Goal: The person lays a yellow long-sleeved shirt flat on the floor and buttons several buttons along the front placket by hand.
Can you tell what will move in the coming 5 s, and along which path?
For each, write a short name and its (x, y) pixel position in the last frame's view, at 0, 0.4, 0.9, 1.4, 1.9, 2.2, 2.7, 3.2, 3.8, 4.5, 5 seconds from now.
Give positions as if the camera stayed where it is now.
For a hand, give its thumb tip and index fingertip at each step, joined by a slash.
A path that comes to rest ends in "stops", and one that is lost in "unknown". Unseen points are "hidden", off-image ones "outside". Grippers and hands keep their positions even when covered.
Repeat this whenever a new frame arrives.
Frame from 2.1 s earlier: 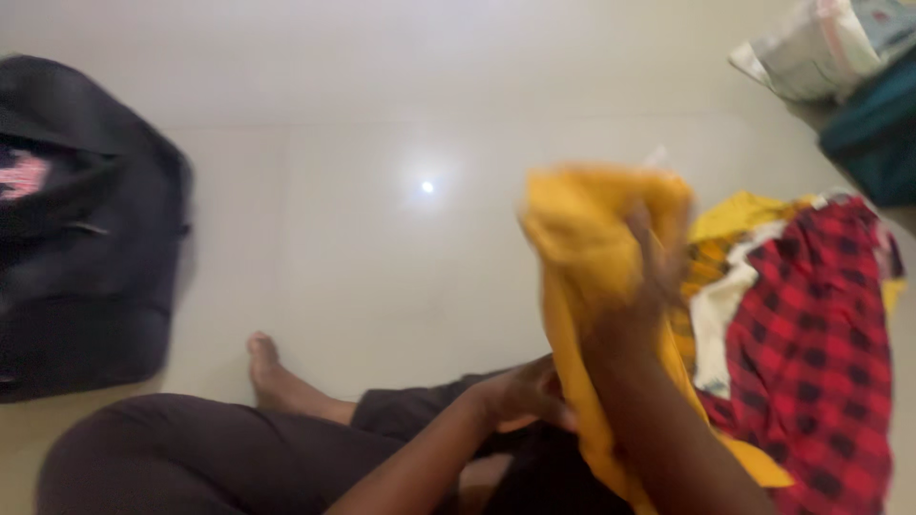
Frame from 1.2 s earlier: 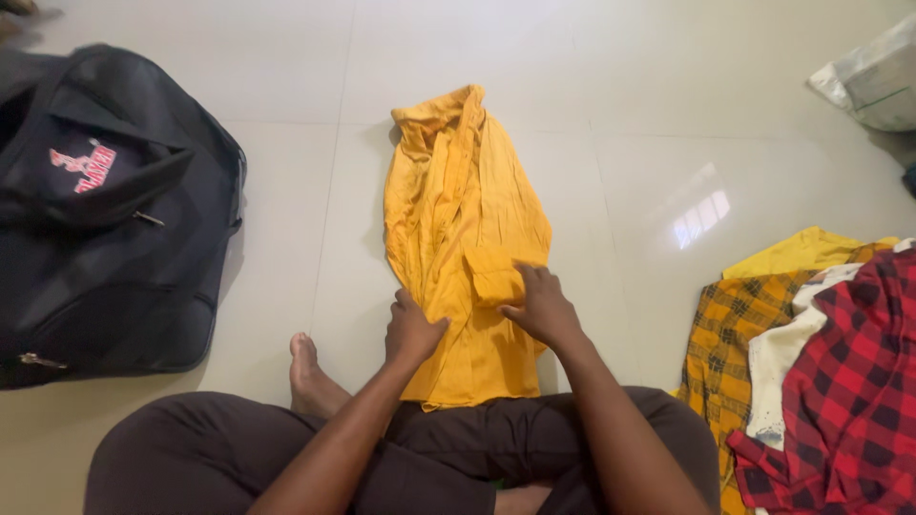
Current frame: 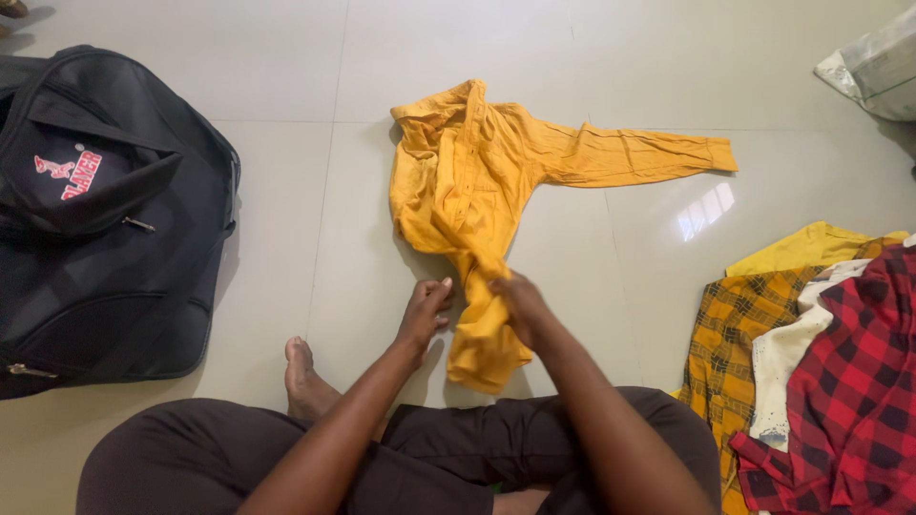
yellow long-sleeved shirt: (469, 229) (463, 235) (487, 234) (461, 238) (462, 237) (459, 238) (466, 252) (464, 248) (475, 249) (462, 238) (453, 237)
left hand: (447, 280)/(446, 286) (445, 282)/(461, 292) (266, 201)/(269, 206) (413, 300)/(398, 268) (422, 297)/(419, 261) (362, 275)/(340, 240) (360, 313)/(348, 297) (403, 287)/(376, 248) (426, 165)/(400, 136) (415, 245)/(396, 208) (398, 231)/(377, 200)
right hand: (494, 284)/(483, 271) (504, 264)/(484, 270) (580, 272)/(586, 268) (461, 329)/(468, 292) (494, 278)/(500, 285) (571, 271)/(575, 268) (593, 307)/(602, 304) (509, 317)/(524, 268) (497, 299)/(508, 259) (499, 291)/(512, 262) (496, 303)/(509, 268)

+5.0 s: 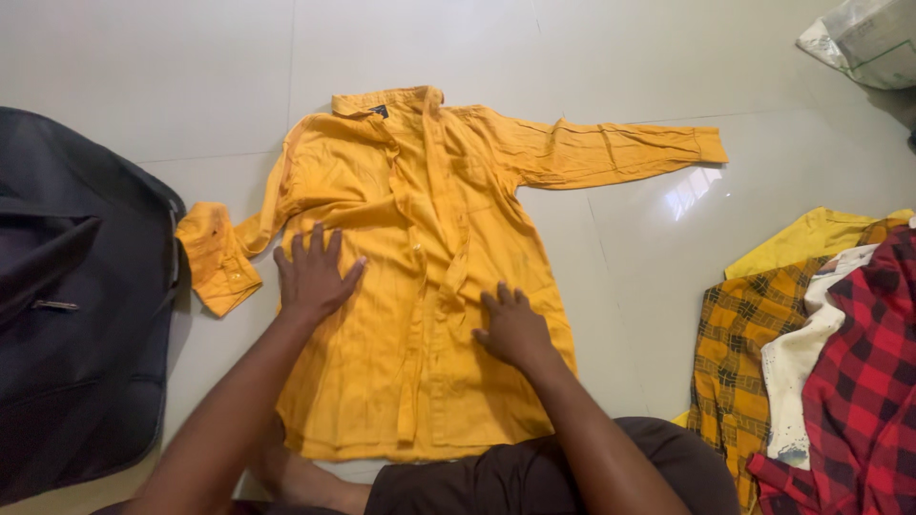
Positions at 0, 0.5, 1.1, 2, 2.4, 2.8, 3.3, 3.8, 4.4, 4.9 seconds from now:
yellow long-sleeved shirt: (422, 265) (415, 250) (422, 262) (429, 275) (423, 258) (422, 246) (416, 259) (445, 265) (419, 248) (412, 269)
left hand: (360, 264)/(335, 230) (552, 171)/(538, 141) (361, 307)/(343, 273) (316, 336)/(291, 324) (320, 212)/(314, 193) (326, 175)/(300, 146) (372, 310)/(348, 277) (437, 249)/(432, 232) (397, 159)/(385, 146) (354, 449)/(343, 371)
right hand: (476, 335)/(487, 293) (471, 327)/(477, 296) (544, 298)/(555, 286) (464, 393)/(471, 374) (424, 413)/(431, 393) (424, 402)/(431, 383) (455, 389)/(464, 378) (454, 433)/(456, 409) (430, 429)/(449, 412) (511, 384)/(516, 355)

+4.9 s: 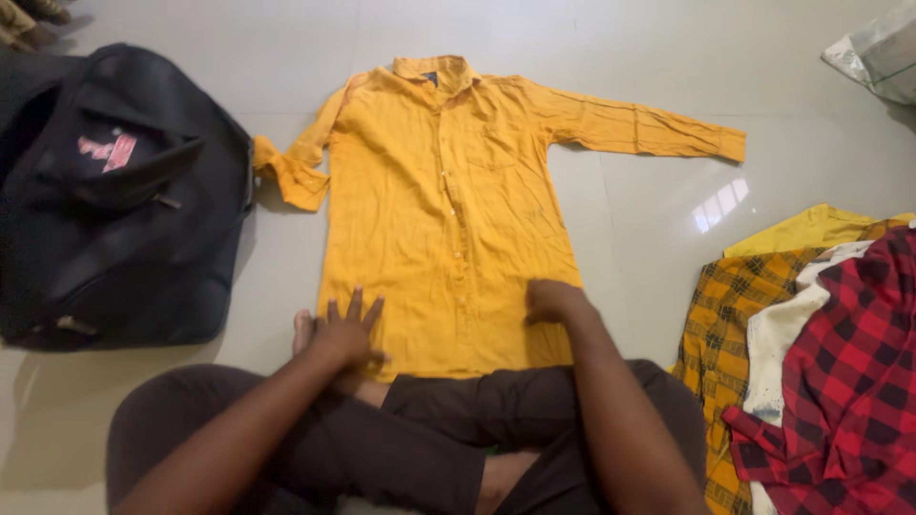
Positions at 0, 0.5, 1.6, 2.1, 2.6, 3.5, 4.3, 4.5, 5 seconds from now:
yellow long-sleeved shirt: (449, 215) (439, 200) (437, 200) (434, 202) (420, 209) (434, 205) (446, 205) (452, 205) (435, 207)
left hand: (387, 358)/(383, 295) (440, 353)/(443, 339) (428, 325)/(426, 326) (444, 351)/(444, 349) (439, 352)/(439, 349) (460, 306)/(461, 306) (420, 185)/(407, 169) (412, 327)/(414, 293) (432, 289)/(430, 287)
right hand: (525, 324)/(532, 302) (473, 348)/(483, 336) (475, 357)/(479, 347) (481, 345)/(485, 339) (484, 337)/(487, 332) (458, 366)/(464, 359) (466, 364)/(475, 363) (465, 363)/(472, 359) (492, 294)/(503, 297)

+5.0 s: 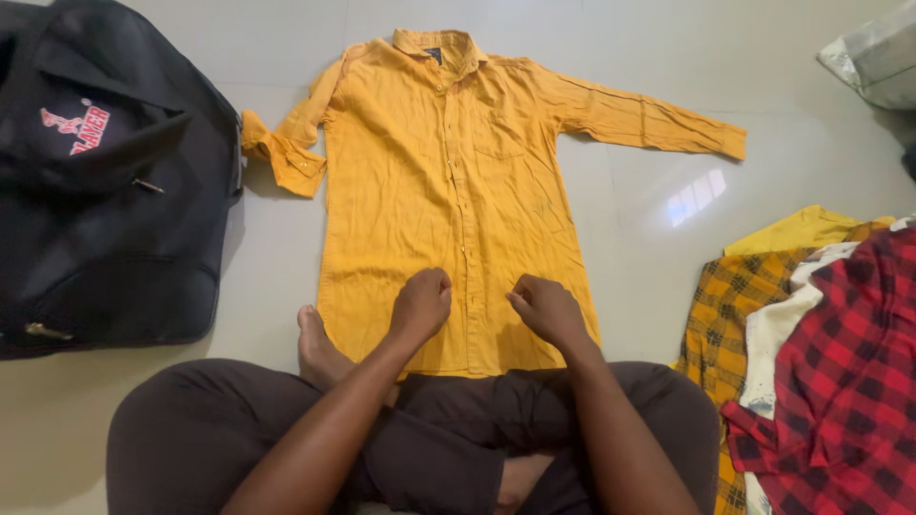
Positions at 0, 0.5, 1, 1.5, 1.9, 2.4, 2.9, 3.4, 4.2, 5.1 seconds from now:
left hand: (447, 290)/(444, 288) (450, 296)/(450, 292) (456, 299)/(456, 292) (458, 297)/(461, 292) (465, 295)/(460, 295) (462, 290)/(458, 293) stops
right hand: (510, 298)/(520, 300) (462, 308)/(476, 285) (476, 299)/(482, 288) (465, 303)/(479, 287) (475, 296)/(478, 286) (480, 295)/(472, 292) (466, 296)/(465, 301) (474, 292)/(474, 292) (463, 292)/(469, 297) (474, 294)/(471, 290)

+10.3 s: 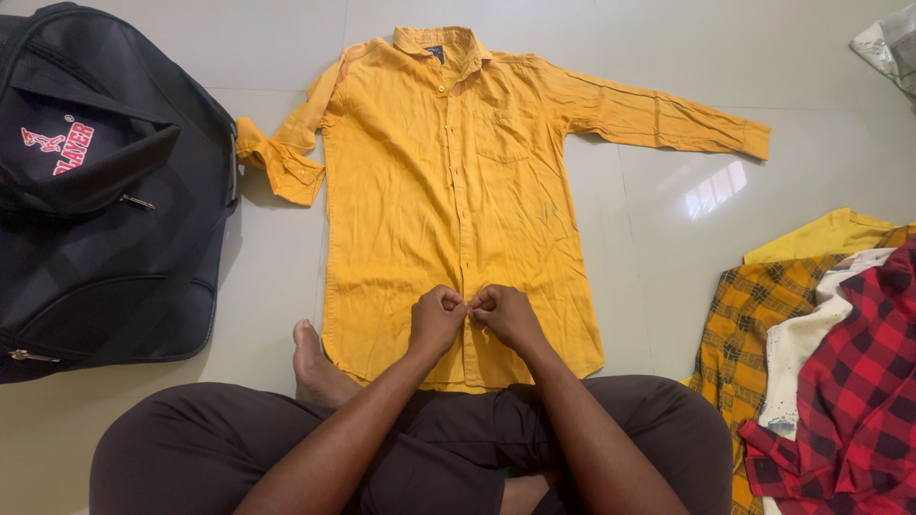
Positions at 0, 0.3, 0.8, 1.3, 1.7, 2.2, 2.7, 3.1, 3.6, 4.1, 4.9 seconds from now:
left hand: (464, 305)/(458, 303) (464, 305)/(456, 297) (465, 306)/(454, 293) (463, 307)/(454, 293) (463, 308)/(453, 292) (471, 330)/(438, 281) (467, 340)/(429, 287) (478, 336)/(449, 276) (478, 307)/(451, 265) (507, 228)/(500, 190) (395, 272)/(356, 234)
right hand: (476, 312)/(475, 309) (477, 312)/(476, 307) (474, 312)/(475, 305) (472, 312)/(474, 306) (472, 312)/(474, 305) (489, 312)/(510, 259) (498, 324)/(533, 260) (509, 295)/(556, 243) (490, 298)/(516, 257) (441, 379)/(455, 362) (556, 274)/(565, 269)

